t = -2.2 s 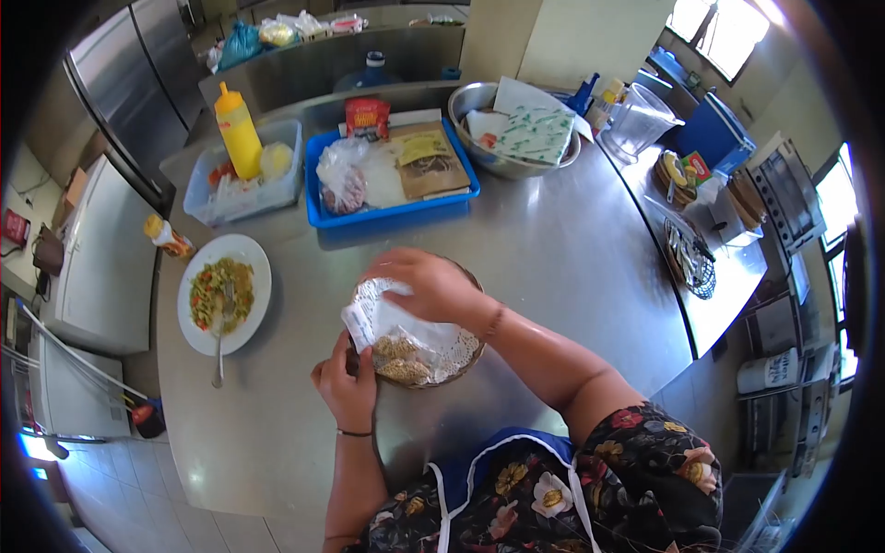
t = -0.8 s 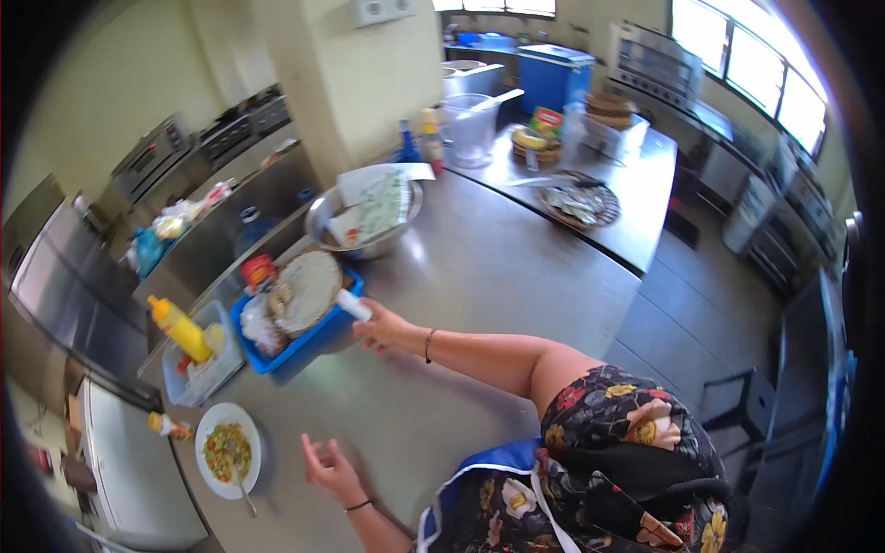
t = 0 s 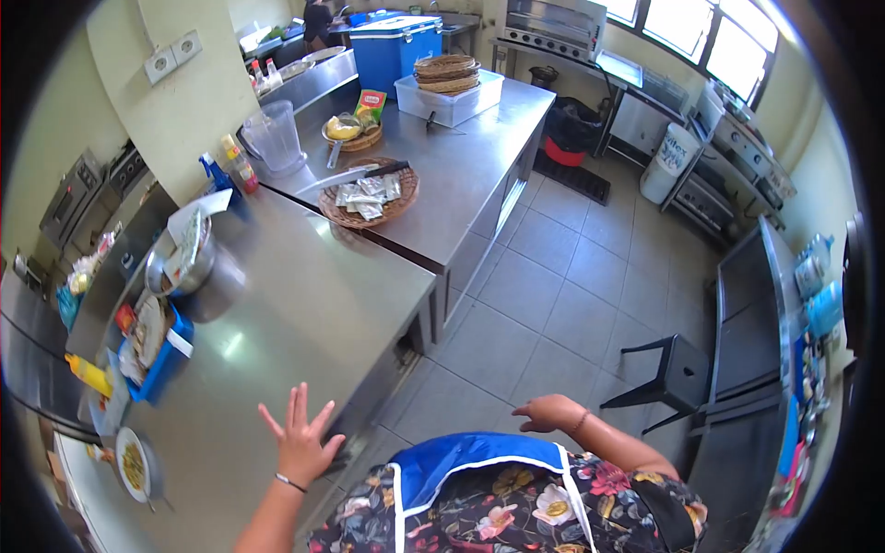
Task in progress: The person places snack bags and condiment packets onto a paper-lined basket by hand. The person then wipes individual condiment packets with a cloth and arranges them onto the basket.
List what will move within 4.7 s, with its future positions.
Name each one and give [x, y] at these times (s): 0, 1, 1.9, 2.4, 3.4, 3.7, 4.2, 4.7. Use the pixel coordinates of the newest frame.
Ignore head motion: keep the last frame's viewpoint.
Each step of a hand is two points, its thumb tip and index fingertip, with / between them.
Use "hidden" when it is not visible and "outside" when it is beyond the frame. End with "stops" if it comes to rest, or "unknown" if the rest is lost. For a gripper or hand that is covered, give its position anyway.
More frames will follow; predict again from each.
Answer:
checked cloth: hidden [753, 551] [753, 551] [753, 551] [768, 491] [747, 466] [588, 456] [555, 364]
left hand: [340, 438]/[328, 405] [559, 274]/[560, 284] [682, 440]/[687, 426] [723, 429]/[728, 417] [706, 474]/[697, 457] [696, 481]/[690, 459] [567, 495]/[571, 484] [489, 450]/[481, 441]
right hand: [522, 430]/[515, 413] [574, 323]/[597, 293] [668, 513]/[669, 508] [719, 521]/[720, 522] [773, 480]/[770, 478] [757, 458]/[753, 459] [619, 464]/[616, 422] [581, 334]/[569, 341]

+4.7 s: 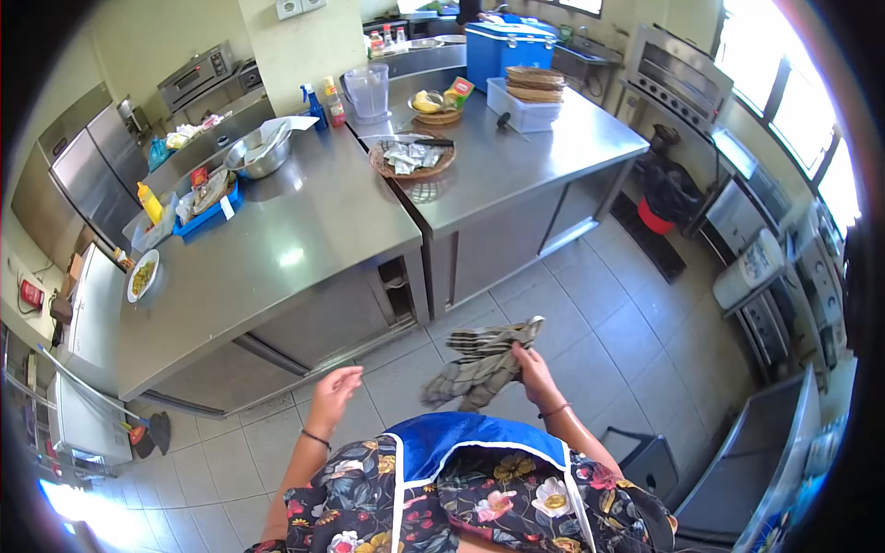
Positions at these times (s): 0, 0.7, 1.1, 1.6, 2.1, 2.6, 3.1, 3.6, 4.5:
checked cloth: [481, 362] [351, 221] [354, 222] [354, 222] [354, 222] [346, 219] [346, 226] [349, 219] [346, 214]
white condiment packet: hidden hidden hidden [399, 158] [313, 213] [323, 216] [320, 233] [323, 213] [317, 208]
left hand: [355, 376]/[360, 369] [274, 304]/[277, 301] [270, 257]/[271, 253] [285, 239]/[285, 236] [304, 221]/[311, 222] [323, 232]/[320, 223] [324, 245]/[324, 242] [324, 230]/[324, 222] [322, 224]/[320, 220]
right hand: [514, 343]/[502, 346] [349, 225]/[343, 210] [401, 160]/[405, 159] [401, 148]/[404, 149] [321, 204]/[313, 200] [348, 201]/[347, 196] [326, 228]/[314, 223] [339, 200]/[335, 196] [335, 199]/[330, 192]

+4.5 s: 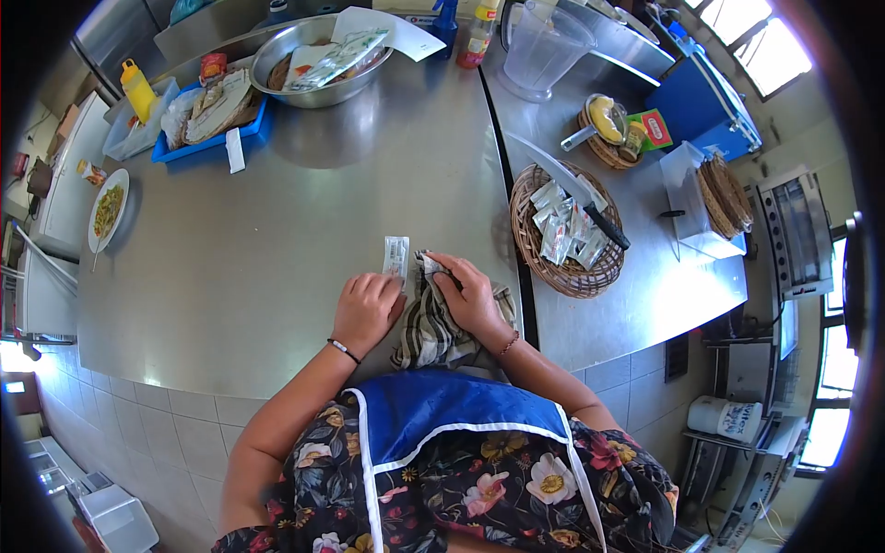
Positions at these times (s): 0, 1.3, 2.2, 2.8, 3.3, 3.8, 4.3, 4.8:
checked cloth: [445, 315] [423, 300] [437, 333] [398, 329] [430, 341] [435, 338] [423, 325] [448, 322]
white condiment packet: [396, 259] hidden [372, 276] [320, 266] [328, 278] [317, 264] [323, 298] [330, 291]
right hand: [438, 276]/[432, 255] [380, 280]/[365, 257] [399, 301]/[393, 277] [329, 303]/[316, 275] [376, 305]/[374, 280] [393, 289]/[391, 267] [345, 311]/[341, 279] [476, 270]/[466, 258]

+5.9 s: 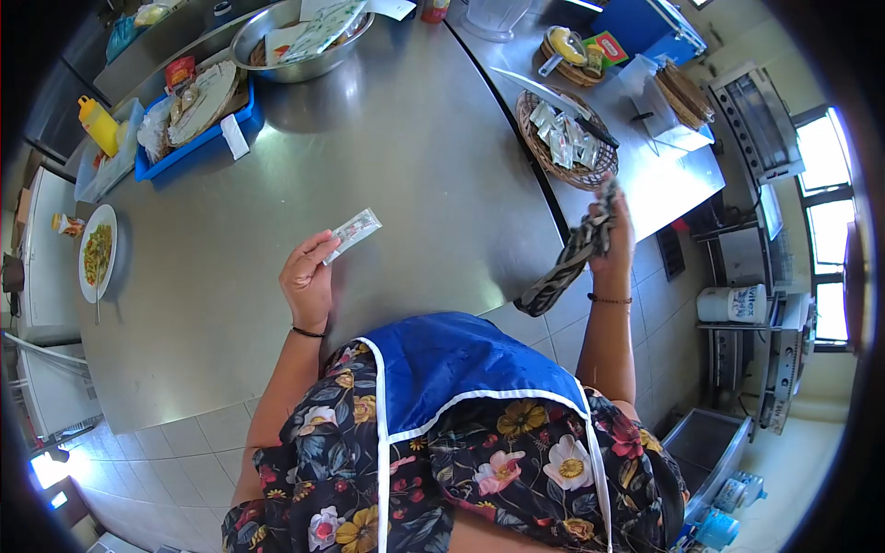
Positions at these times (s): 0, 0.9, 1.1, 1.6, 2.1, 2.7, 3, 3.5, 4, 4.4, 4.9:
checked cloth: [574, 256] [457, 263] [459, 253] [544, 266] [494, 256] [587, 273] [617, 242] [611, 253] [594, 255] [653, 253] [600, 240]
white condiment packet: [351, 234] [377, 256] [382, 261] [331, 233] [316, 236] [329, 240] [351, 243] [429, 249] [428, 298] [426, 306] [439, 301]
left hand: [330, 254]/[335, 238] [372, 263]/[378, 261] [368, 262]/[381, 255] [314, 249]/[316, 237] [303, 250]/[305, 240] [314, 254]/[316, 246] [337, 257]/[339, 251] [419, 268]/[415, 259] [421, 319]/[418, 312] [420, 326]/[415, 317] [433, 320]/[427, 312]
right hand: [614, 192]/[603, 175] [394, 268]/[381, 235] [396, 253]/[380, 220] [557, 240]/[563, 232] [406, 259]/[393, 227] [632, 238]/[633, 228] [621, 221]/[634, 211] [594, 258]/[586, 252] [579, 246]/[571, 241] [699, 191]/[688, 188] [584, 258]/[589, 226]

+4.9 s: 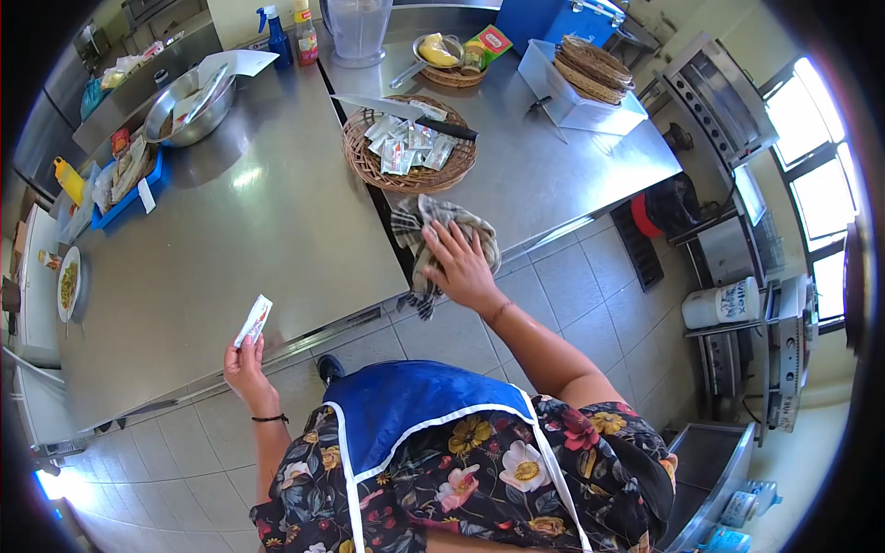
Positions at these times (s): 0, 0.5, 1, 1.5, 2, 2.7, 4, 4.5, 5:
checked cloth: [442, 246] [441, 250] [460, 250] [431, 257] [393, 255] [355, 234] [200, 298] [365, 238] [303, 246]
white condiment packet: [253, 321] [251, 324] [248, 327] [250, 327] [241, 340] [194, 327] [128, 315] [225, 246] [234, 248]
left hand: [244, 337]/[244, 331] [242, 340]/[241, 332] [239, 343]/[238, 336] [241, 343]/[240, 336] [235, 357]/[234, 350] [187, 344]/[189, 339] [122, 331]/[122, 324] [213, 260]/[213, 249] [247, 279]/[252, 271]
right hand: [425, 270]/[424, 232] [416, 231]/[426, 223] [426, 224]/[441, 222] [397, 251]/[405, 241] [337, 250]/[349, 238] [397, 127]/[375, 124] [177, 346]/[159, 333] [358, 210]/[361, 191] [274, 263]/[252, 252]

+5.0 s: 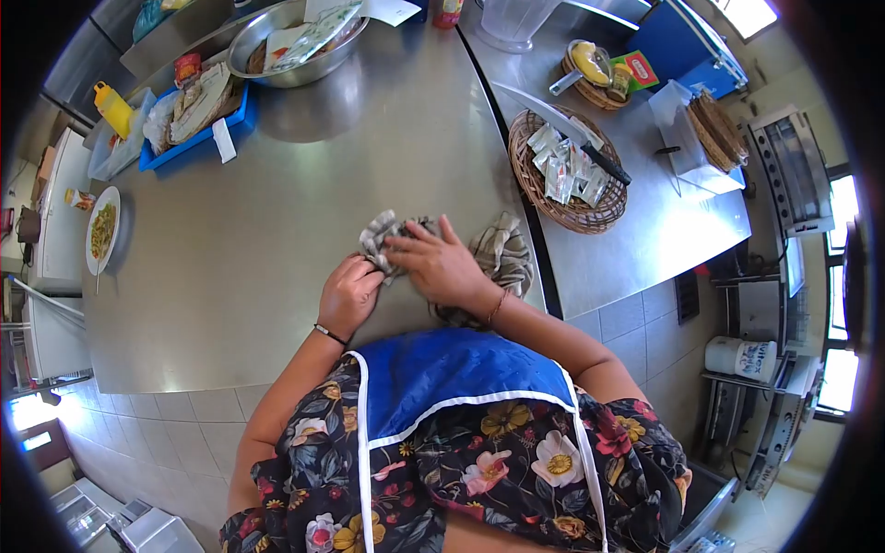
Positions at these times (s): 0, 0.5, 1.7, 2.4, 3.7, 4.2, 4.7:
checked cloth: [456, 260] [478, 252] [454, 252] [433, 252] [471, 238] [455, 239] [471, 251]
white condiment packet: [367, 244] [375, 245] [376, 252] [370, 265] [361, 241] [375, 259] [337, 255]
left hand: [375, 280]/[384, 273] [361, 258]/[368, 258] [355, 255]/[362, 250] [353, 255]/[359, 256] [344, 259]/[346, 248] [353, 282]/[360, 272] [325, 271]/[328, 263]
right hand: [415, 270]/[388, 251] [445, 229]/[428, 198] [416, 248]/[391, 230] [391, 256]/[362, 239] [437, 209]/[426, 186] [416, 248]/[392, 227] [419, 245]/[402, 221]

